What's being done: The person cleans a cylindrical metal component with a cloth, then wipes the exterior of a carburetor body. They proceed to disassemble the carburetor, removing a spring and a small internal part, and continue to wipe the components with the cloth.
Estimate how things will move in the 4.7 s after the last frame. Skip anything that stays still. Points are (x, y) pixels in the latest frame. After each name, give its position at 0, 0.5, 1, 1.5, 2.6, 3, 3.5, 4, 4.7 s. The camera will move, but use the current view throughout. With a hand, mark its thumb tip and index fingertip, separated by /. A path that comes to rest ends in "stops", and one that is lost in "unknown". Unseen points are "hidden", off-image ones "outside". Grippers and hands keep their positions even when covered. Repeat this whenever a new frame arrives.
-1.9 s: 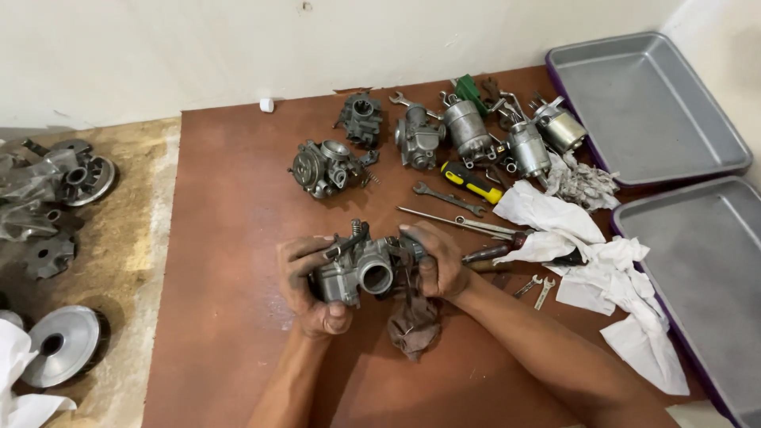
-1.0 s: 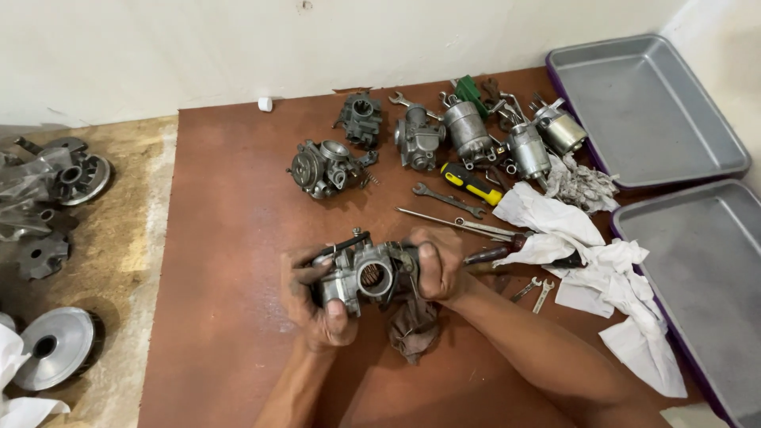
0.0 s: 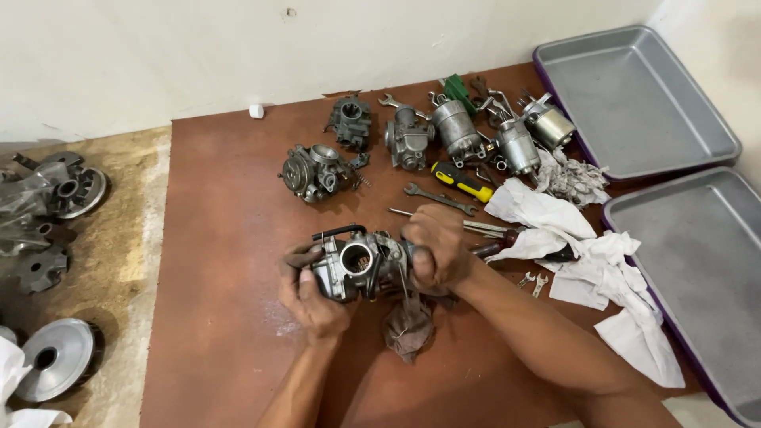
silver carburetor with ribbed cap and black hose: (357, 265) (355, 256) (359, 259) (335, 245) (362, 260) (361, 266) (376, 277) (350, 260) (364, 236)
left hand: (307, 268)/(325, 255) (323, 267)/(331, 254) (318, 267)/(323, 260) (294, 251)/(300, 243) (330, 280)/(338, 266) (331, 298)/(337, 286) (356, 317)/(358, 287) (297, 272)/(305, 266) (324, 249)/(355, 249)
right hand: (421, 253)/(404, 242) (409, 218)/(408, 246) (413, 248)/(406, 234) (388, 250)/(378, 206) (425, 231)/(398, 231) (416, 231)/(398, 244) (431, 246)/(405, 244) (422, 240)/(384, 246) (374, 165)/(402, 207)

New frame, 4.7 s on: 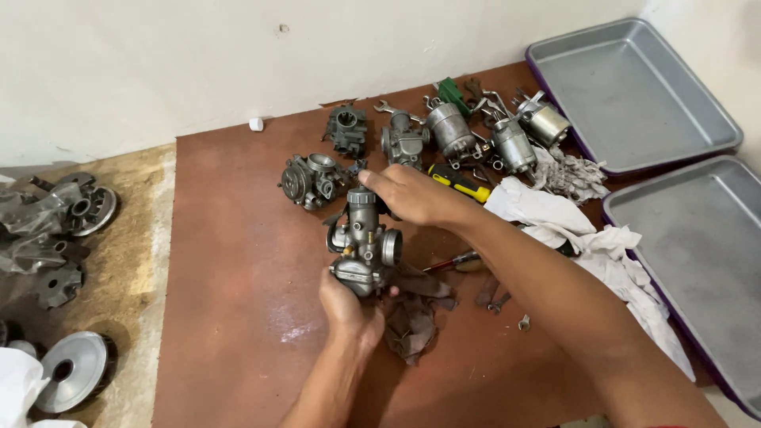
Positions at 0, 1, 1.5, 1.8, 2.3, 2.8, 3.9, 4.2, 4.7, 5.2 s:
silver carburetor with ribbed cap and black hose: (363, 244) (357, 239) (361, 243) (360, 242) (378, 248) (365, 252) (367, 257) (368, 263) (360, 243) (347, 241)
left hand: (326, 258)/(357, 257) (330, 245)/(359, 247) (347, 241)/(383, 246) (344, 242)/(380, 245) (347, 254)/(362, 259) (344, 261)/(350, 257) (332, 254)/(329, 243) (326, 251)/(328, 242) (247, 234)/(275, 224) (248, 239)/(271, 239)
right hand: (367, 175)/(397, 213) (361, 153)/(370, 217) (368, 149)/(386, 218) (370, 167)/(355, 192) (370, 185)/(386, 201) (388, 203)/(400, 226) (403, 220)/(403, 249) (396, 277)/(388, 262) (392, 261)/(385, 237) (384, 256)/(376, 223)

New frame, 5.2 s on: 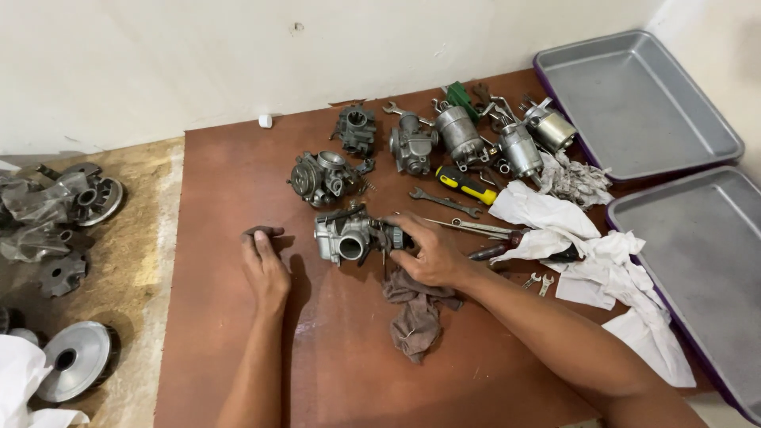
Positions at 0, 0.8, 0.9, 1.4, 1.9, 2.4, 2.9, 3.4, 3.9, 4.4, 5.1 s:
silver carburetor with ribbed cap and black hose: (354, 237) (352, 241) (353, 237) (350, 247) (358, 254) (361, 257) (340, 251) (326, 246) (328, 244) (325, 244) (328, 251)
left hand: (255, 231)/(277, 232) (303, 233)/(305, 222) (302, 248)/(319, 222) (291, 264)/(303, 216) (303, 270)/(331, 220) (328, 276)/(335, 232) (337, 261)/(317, 229) (298, 244)/(293, 227) (301, 238)/(297, 226) (288, 239)/(292, 223) (313, 258)/(297, 229)
right hand: (390, 253)/(384, 220) (388, 255)/(383, 226) (390, 252)/(382, 223) (379, 268)/(364, 243) (362, 283)/(363, 261) (364, 286)/(363, 263) (402, 246)/(400, 238) (447, 304)/(443, 288) (452, 295)/(438, 278) (450, 275)/(442, 267) (457, 278)/(450, 272)

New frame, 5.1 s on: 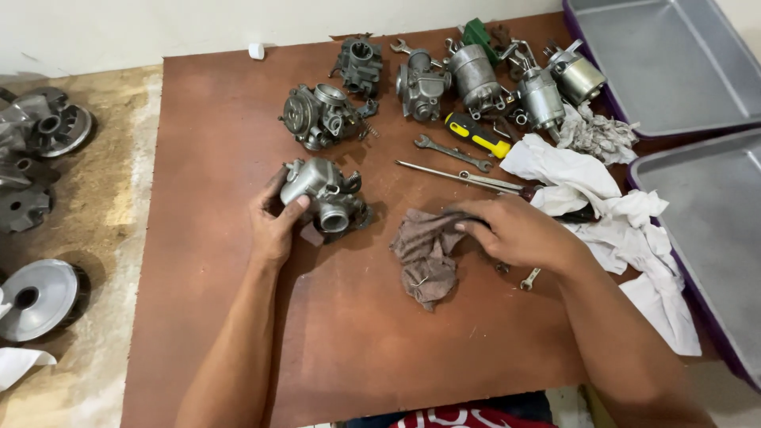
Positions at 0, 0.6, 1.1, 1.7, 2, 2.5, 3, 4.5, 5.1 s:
silver carburetor with ribbed cap and black hose: (323, 197) (345, 207) (337, 214) (336, 214) (339, 214) (324, 207) (321, 204) (331, 220) (334, 220)
dirty brown cloth: (426, 256) (441, 264) (434, 272) (416, 278) stops
small dark folded piece of sandpaper: (466, 218) (473, 227) (446, 244) (424, 234) (378, 221) (356, 208) (352, 208) (347, 228) (353, 223)
left hand: (307, 203)/(290, 171) (347, 229)/(328, 184) (327, 236)/(333, 187) (324, 236)/(330, 187) (331, 238)/(341, 189) (308, 221)/(320, 184) (304, 210)/(320, 170) (305, 201)/(338, 182) (310, 201)/(333, 195)
right hand: (464, 229)/(456, 223) (475, 235)/(467, 233) (441, 262)/(434, 253) (428, 235)/(424, 224) (385, 215)/(394, 197) (360, 206)/(352, 208) (357, 202)/(346, 202) (357, 228)/(349, 226) (365, 218)/(356, 215)

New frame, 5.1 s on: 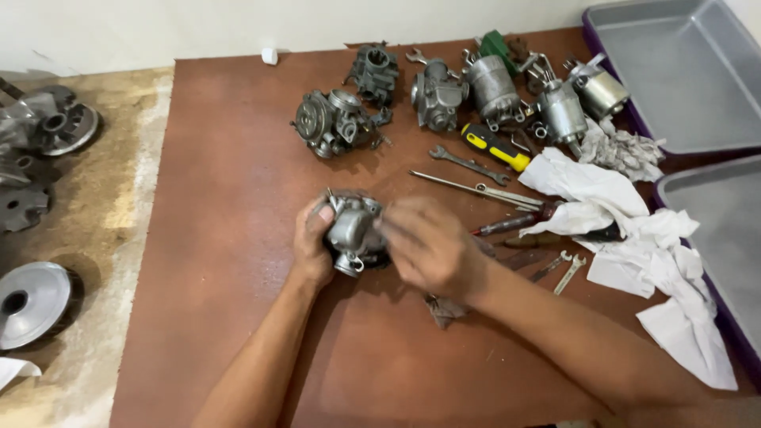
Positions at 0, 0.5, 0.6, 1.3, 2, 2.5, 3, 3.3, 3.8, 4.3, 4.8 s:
silver carburetor with ribbed cap and black hose: (353, 231) (352, 232) (355, 232) (355, 233) (361, 241) (361, 245) (358, 246) (360, 252) stops
dirty brown cloth: (445, 309) (445, 309) (445, 309) (445, 309) (445, 309) (449, 278) (452, 269) (449, 282) (449, 288) stops
small dark folded piece of sandpaper: (375, 234) hidden hidden hidden (405, 184) (423, 214) (453, 188) (438, 212) (421, 226) (415, 227) (408, 241)
left hand: (331, 210)/(352, 205) (332, 206)/(353, 203) (334, 206)/(354, 200) (335, 206)/(352, 208) (338, 220)/(364, 206) (336, 220)/(368, 203) (332, 222)/(364, 206) (332, 229)/(364, 215) (331, 236)/(365, 215) stops
right hand: (387, 230)/(378, 226) (379, 237)/(372, 232) (375, 262)/(365, 257) (379, 258)/(365, 249) (410, 189)/(410, 182) (434, 229)/(441, 220) (457, 202)/(460, 188) (444, 227)/(437, 214) (465, 243)/(447, 233) (444, 255)/(436, 230) (434, 238)/(432, 228)

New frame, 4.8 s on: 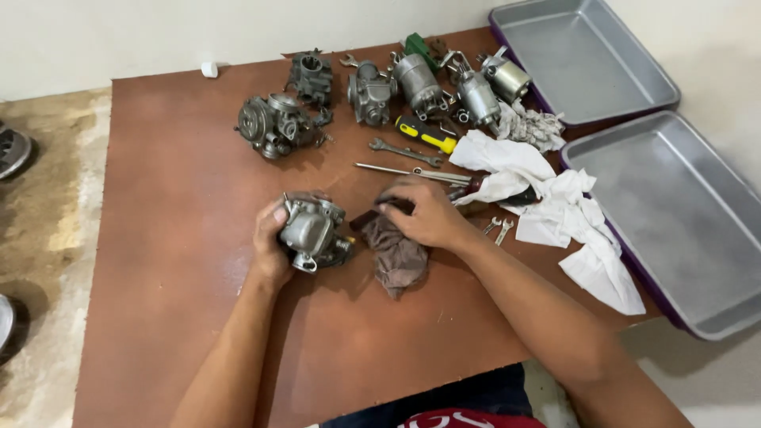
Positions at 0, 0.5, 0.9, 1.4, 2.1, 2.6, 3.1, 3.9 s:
silver carburetor with ribbed cap and black hose: (314, 232) (306, 210) (309, 201) (309, 198) (307, 202) (308, 208) (311, 206) (304, 176)
dirty brown cloth: (396, 252) (393, 225) stops
small dark folded piece of sandpaper: (364, 220) (364, 196) (364, 196) (364, 196) (364, 196) (364, 196) (364, 196) hidden
left hand: (284, 216)/(317, 196) (278, 197)/(315, 185) (279, 186)/(314, 182) (280, 181)/(314, 181) (278, 187)/(315, 183) (280, 194)/(318, 188) (282, 190)/(320, 179) (271, 190)/(277, 162)
right hand: (383, 211)/(381, 203) (418, 164)/(418, 153) (419, 159)/(422, 150) (420, 157)/(423, 149) (433, 169)/(435, 154) (418, 166)/(420, 154) (365, 194)/(375, 159) (303, 203)/(313, 146)

